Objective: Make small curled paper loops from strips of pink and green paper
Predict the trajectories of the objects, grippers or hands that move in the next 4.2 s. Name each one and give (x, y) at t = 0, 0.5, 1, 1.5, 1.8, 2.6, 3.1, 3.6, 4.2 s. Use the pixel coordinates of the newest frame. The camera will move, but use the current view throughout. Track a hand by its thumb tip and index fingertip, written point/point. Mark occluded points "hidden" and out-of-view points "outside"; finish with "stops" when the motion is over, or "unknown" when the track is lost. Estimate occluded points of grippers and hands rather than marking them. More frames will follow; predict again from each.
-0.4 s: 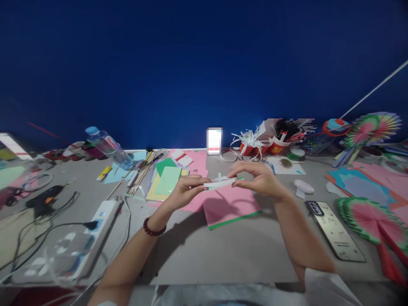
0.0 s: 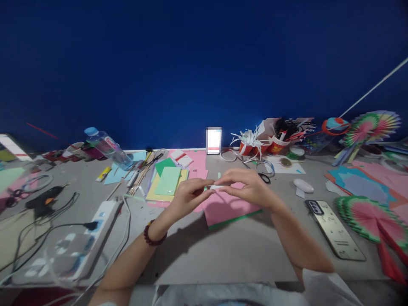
white tape roll: (217, 187) (217, 180) (215, 184) (209, 171) (207, 170) (202, 172) (202, 172) stops
left hand: (214, 192)/(216, 183) (206, 181)/(208, 180) (212, 188)/(214, 181) (211, 181)/(206, 183) (210, 179)/(204, 182) (212, 182)/(207, 184) (212, 182)/(207, 184) (211, 180)/(206, 183) (206, 175)/(203, 179)
right hand: (221, 188)/(215, 185) (229, 180)/(226, 176) (219, 185)/(214, 183) (214, 178)/(207, 173) (214, 177)/(205, 175) (210, 178)/(209, 175) (210, 178)/(210, 177) (212, 176)/(209, 175) (205, 183)/(205, 179)

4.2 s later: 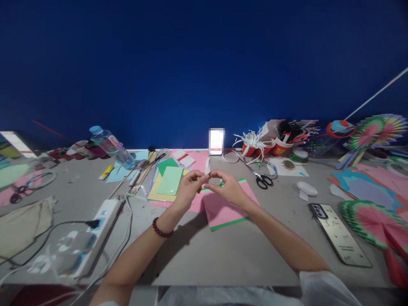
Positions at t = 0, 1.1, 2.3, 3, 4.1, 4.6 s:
white tape roll: (207, 170) (210, 174) (212, 179) (216, 176) (215, 197) (216, 195)
light green paper strip: hidden hidden (198, 184) (205, 179) (204, 175) (206, 175)
left hand: (209, 175)/(205, 179) (206, 176)/(206, 177) (192, 175)/(205, 161) (203, 172)/(202, 171) (202, 172)/(201, 169) (204, 173)/(206, 173)
right hand: (208, 184)/(208, 179) (213, 176)/(211, 171) (204, 189)/(210, 172) (208, 180)/(217, 168) (206, 181)/(211, 186) (207, 180)/(213, 184)

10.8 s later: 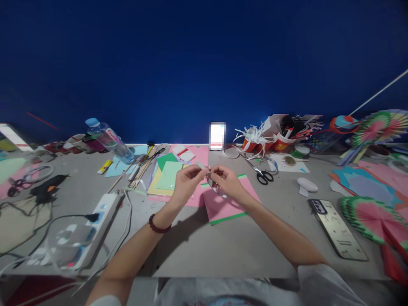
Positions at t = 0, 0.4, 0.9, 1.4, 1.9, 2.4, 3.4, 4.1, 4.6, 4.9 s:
white tape roll: (218, 187) (218, 187) (216, 186) (216, 186) (216, 186) (216, 191) (217, 192) (217, 192) (218, 193) (218, 195)
light green paper strip: (208, 173) (206, 172) (204, 171) (202, 170) (203, 170) (198, 166) (199, 165) (197, 165) (202, 164) (203, 169)
left hand: (206, 168)/(206, 172) (205, 165)/(206, 171) (203, 165)/(203, 171) (198, 161)/(201, 171) (205, 167)/(204, 171) (201, 164)/(200, 168) (201, 164)/(201, 168) (204, 166)/(202, 169) (207, 174)/(209, 163) (208, 174)/(210, 164)
right hand: (208, 172)/(211, 177) (208, 174)/(212, 177) (207, 174)/(210, 178) (206, 175)/(208, 178) (206, 174)/(209, 178) (207, 176)/(208, 179) (206, 175)/(208, 179) (206, 177)/(205, 180) (207, 179)/(202, 179) (208, 181)/(202, 183)

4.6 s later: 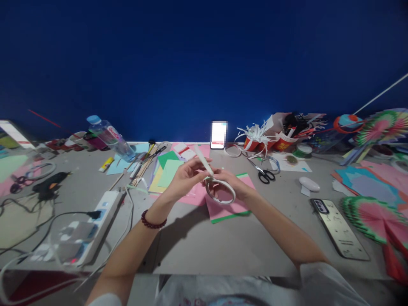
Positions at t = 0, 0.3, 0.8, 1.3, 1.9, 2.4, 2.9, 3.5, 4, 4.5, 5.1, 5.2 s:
white tape roll: (221, 191) (220, 194) (213, 197) (206, 196) (210, 179) (211, 178) (214, 176) (216, 176) (216, 175) (218, 176) stops
light green paper strip: (204, 162) (206, 168) (208, 170) (204, 169) (198, 164) (194, 164) (193, 165) (193, 164) (194, 167) (194, 169) (194, 173) (194, 173)
left hand: (210, 172)/(212, 161) (211, 173)/(212, 162) (211, 172)/(207, 168) (208, 168)/(202, 168) (205, 172)/(203, 160) (210, 172)/(212, 171) (208, 170)/(210, 168) (207, 169)/(207, 171) (207, 170)/(208, 171) (209, 171)/(208, 175) stops
right hand: (209, 177)/(204, 177) (210, 179)/(204, 181) (209, 183)/(201, 187) (207, 181)/(202, 183) (212, 172)/(212, 174) (211, 173)/(212, 174) (211, 173)/(211, 174) (211, 173)/(211, 174) (212, 174)/(211, 173) (211, 174)/(211, 175) stops

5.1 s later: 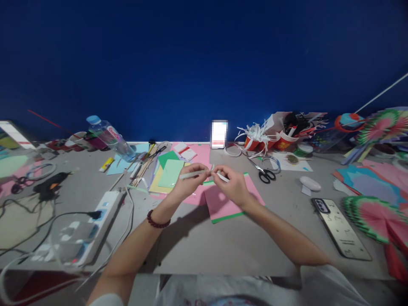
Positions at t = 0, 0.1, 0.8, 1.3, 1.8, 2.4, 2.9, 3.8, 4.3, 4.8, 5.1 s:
white tape roll: (221, 177) (220, 178) (223, 177) (229, 165) (222, 165) (223, 165) (224, 163) (226, 175) (221, 187) stops
light green paper strip: (194, 173) (194, 173) (198, 170) (190, 161) (194, 169) (195, 161) (198, 161) (190, 155) (193, 158) (195, 159) (197, 161)
left hand: (211, 171)/(209, 175) (213, 171)/(210, 175) (213, 170)/(211, 175) (200, 159)/(199, 165) (209, 169)/(209, 174) (208, 166)/(204, 175) (206, 163)/(208, 166) (198, 158)/(198, 163) (203, 161)/(205, 165) (206, 163)/(207, 167) (208, 165)/(209, 170)
right hand: (214, 174)/(213, 176) (215, 174)/(212, 176) (215, 177)/(210, 177) (222, 165)/(224, 157) (215, 171)/(220, 149) (212, 172)/(219, 150) (214, 168)/(223, 150) (221, 163)/(220, 162) (212, 172)/(210, 171) (213, 173)/(212, 160) (214, 171)/(217, 162)

